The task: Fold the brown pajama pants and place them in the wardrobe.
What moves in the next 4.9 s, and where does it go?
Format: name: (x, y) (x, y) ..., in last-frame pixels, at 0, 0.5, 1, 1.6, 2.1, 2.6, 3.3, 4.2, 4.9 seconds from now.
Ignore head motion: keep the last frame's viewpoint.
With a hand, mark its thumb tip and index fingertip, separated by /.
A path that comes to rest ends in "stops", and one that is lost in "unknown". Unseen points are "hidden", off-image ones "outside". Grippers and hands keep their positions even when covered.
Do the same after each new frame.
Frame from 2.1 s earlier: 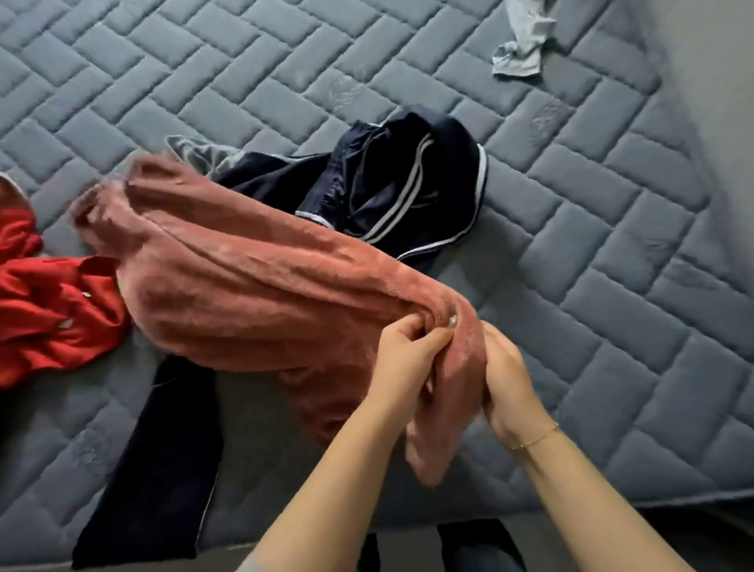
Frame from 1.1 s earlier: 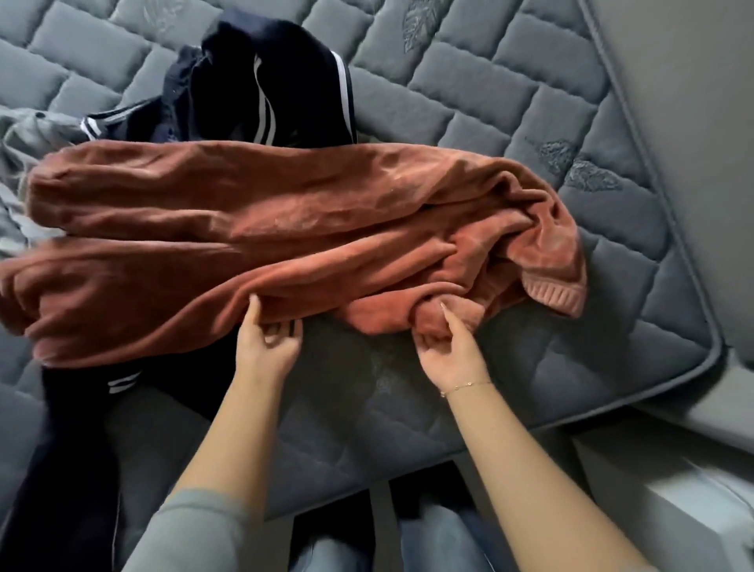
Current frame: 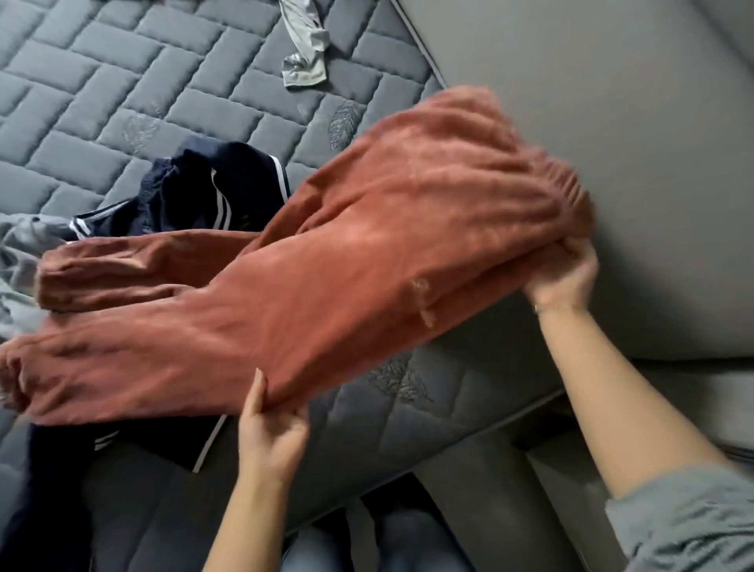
rust-brown velour pajama pants: (330, 277) (369, 335) (375, 318) (319, 357) (218, 412) (247, 423) (277, 406) (397, 332) (408, 320)
left hand: (271, 368)/(283, 359) (310, 399)/(315, 405) (357, 423)/(360, 418) (165, 414)/(122, 389) (30, 475)/(19, 500) (106, 532)/(93, 497) (80, 515)/(69, 484) (485, 379)/(484, 344) (426, 274)/(427, 267)
right hand: (559, 239)/(549, 209) (519, 351)/(510, 352) (527, 368)/(520, 367) (285, 428)/(282, 424) (225, 451)/(235, 450) (200, 524)/(206, 520) (209, 530)/(224, 520) (554, 331)/(546, 351) (498, 284)/(499, 267)

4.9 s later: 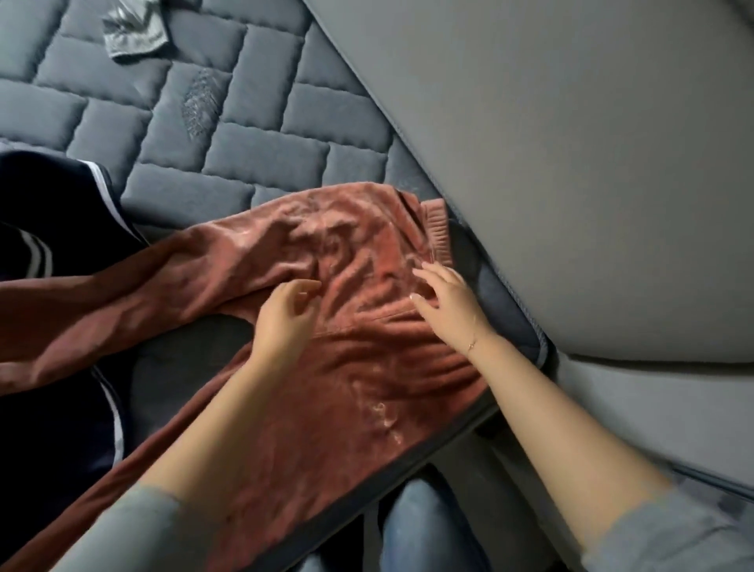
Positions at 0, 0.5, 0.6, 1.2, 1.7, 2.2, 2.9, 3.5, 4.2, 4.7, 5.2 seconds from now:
rust-brown velour pajama pants: (295, 372) (298, 328) (303, 326) (291, 357) (279, 442) (293, 402) (344, 363) (299, 394) (204, 478) (139, 494) (151, 514)
left hand: (319, 299)/(322, 288) (253, 232)/(240, 214) (251, 236)/(227, 218) (234, 312)/(220, 291) (337, 498)/(321, 467) (426, 311)/(412, 308) (453, 292)/(435, 275) (435, 370)/(439, 333) outside outside (47, 541)/(17, 487)
right hand: (413, 296)/(414, 272) (370, 211)/(373, 183) (369, 210)/(377, 190) (459, 260)/(440, 248) (490, 401)/(476, 391) (484, 341)/(494, 348) (494, 342)/(509, 341) (468, 398)/(483, 384) (100, 465)/(111, 431) (33, 511)/(12, 503) outside

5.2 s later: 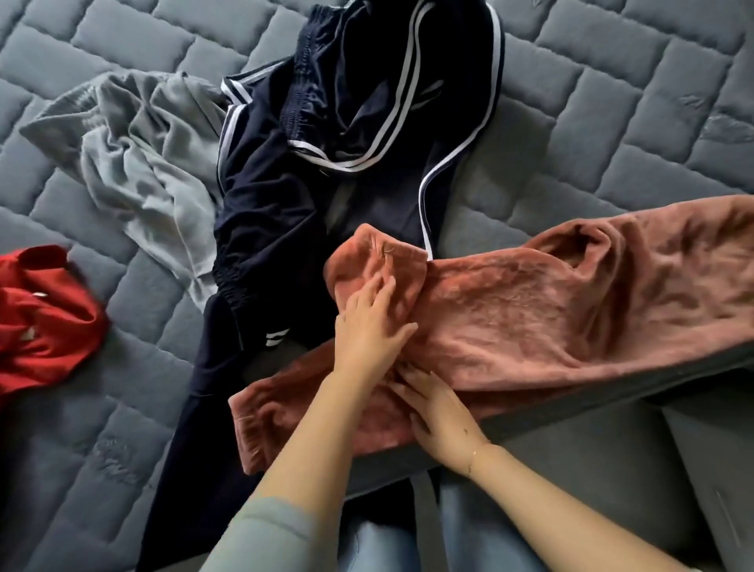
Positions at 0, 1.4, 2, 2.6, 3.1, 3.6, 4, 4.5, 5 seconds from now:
rust-brown velour pajama pants: (507, 324) (490, 354) (487, 350) (537, 335) (568, 311) (566, 297) (569, 303) (605, 329) (528, 345)
left hand: (412, 320)/(386, 273) (250, 459)/(253, 435) (235, 415)/(230, 412) (482, 318)/(477, 300) (558, 242)/(555, 246) (546, 221)/(566, 204) (559, 230)/(543, 224) (579, 324)/(599, 309) (361, 375)/(348, 367)
right hand: (416, 410)/(383, 373) (415, 436)/(420, 425) (422, 435)/(427, 429) (534, 368)/(540, 352) (593, 313)/(609, 280) (591, 306)/(604, 276) (593, 310)/(604, 278) (672, 280)/(656, 266) (556, 304)/(563, 281)

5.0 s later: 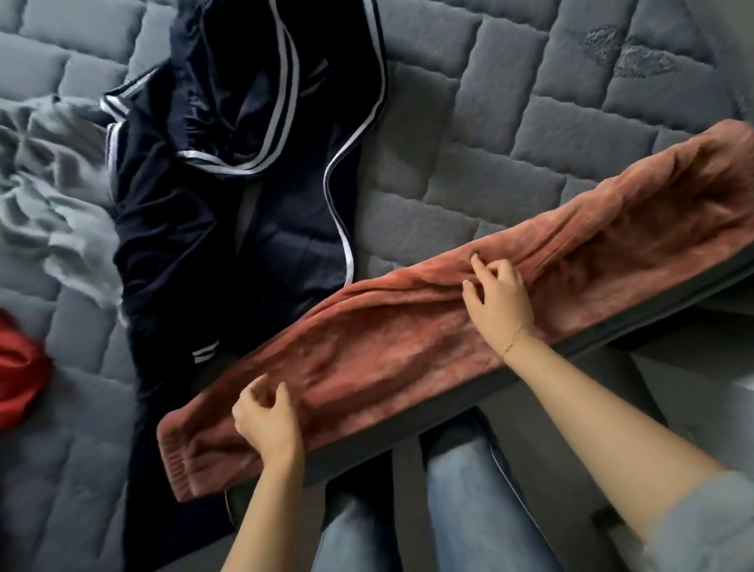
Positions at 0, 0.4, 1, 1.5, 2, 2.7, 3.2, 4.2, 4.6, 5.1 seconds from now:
rust-brown velour pajama pants: (448, 324) (418, 336) (493, 321) (577, 279) (556, 277) (585, 275) (619, 239) (590, 257) (543, 268) (533, 273)
left hand: (285, 381)/(273, 374) (215, 438)/(179, 451) (364, 387)/(342, 354) (533, 302)/(549, 286) (514, 284)/(496, 268) (526, 252)/(482, 252) (569, 203)/(544, 209) (507, 284)/(511, 270) (546, 296)/(446, 284) (521, 297)/(459, 298)
right hand: (468, 280)/(476, 254) (446, 304)/(462, 267) (498, 276)/(476, 280) (611, 253)/(561, 260) (547, 310)/(568, 294) (655, 264)/(692, 224) (742, 176)/(749, 153) (635, 284)/(631, 210) (554, 320)/(517, 286) (591, 290)/(576, 245)

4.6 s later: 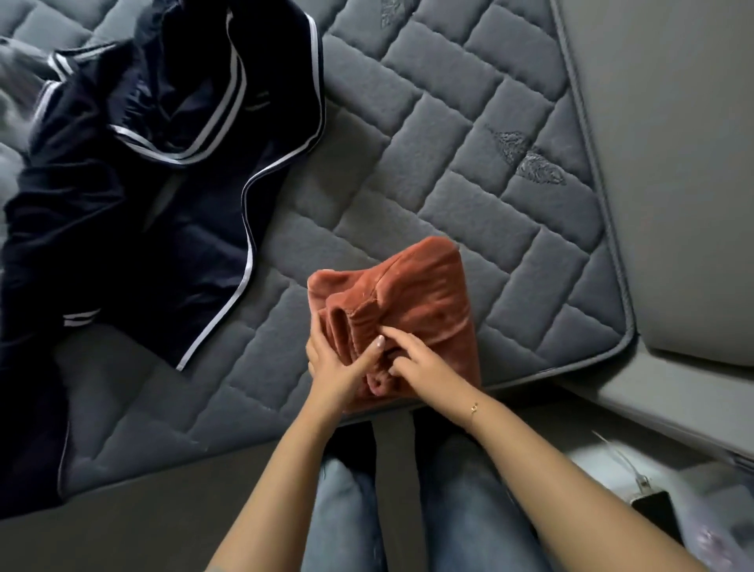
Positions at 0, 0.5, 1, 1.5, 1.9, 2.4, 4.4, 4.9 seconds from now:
rust-brown velour pajama pants: (398, 316) (396, 319) (402, 324) (393, 325) (333, 395) outside hidden hidden
left hand: (385, 340)/(318, 309) (382, 337)/(331, 325) (388, 366)/(371, 330) (360, 360)/(334, 348) (316, 434)/(296, 389) outside unknown
right hand: (394, 363)/(377, 327) (435, 346)/(436, 304) (426, 347)/(425, 302) (420, 303)/(426, 267) (419, 373)/(425, 282) outside unknown

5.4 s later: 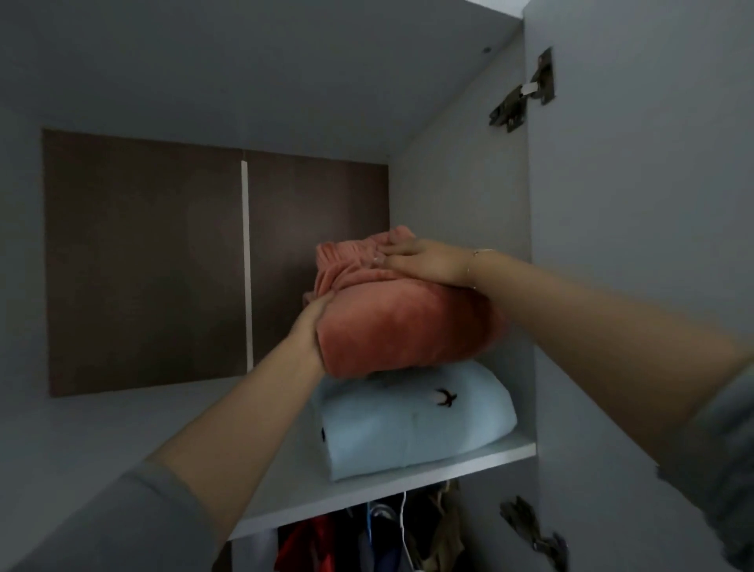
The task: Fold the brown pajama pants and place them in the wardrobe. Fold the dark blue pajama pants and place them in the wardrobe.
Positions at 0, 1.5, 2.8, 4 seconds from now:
rust-brown velour pajama pants: (401, 313) (411, 353) hidden hidden
left hand: (338, 298)/(354, 295) (398, 299)/(411, 303) unknown
right hand: (374, 261)/(375, 250) (459, 303)/(448, 292) unknown

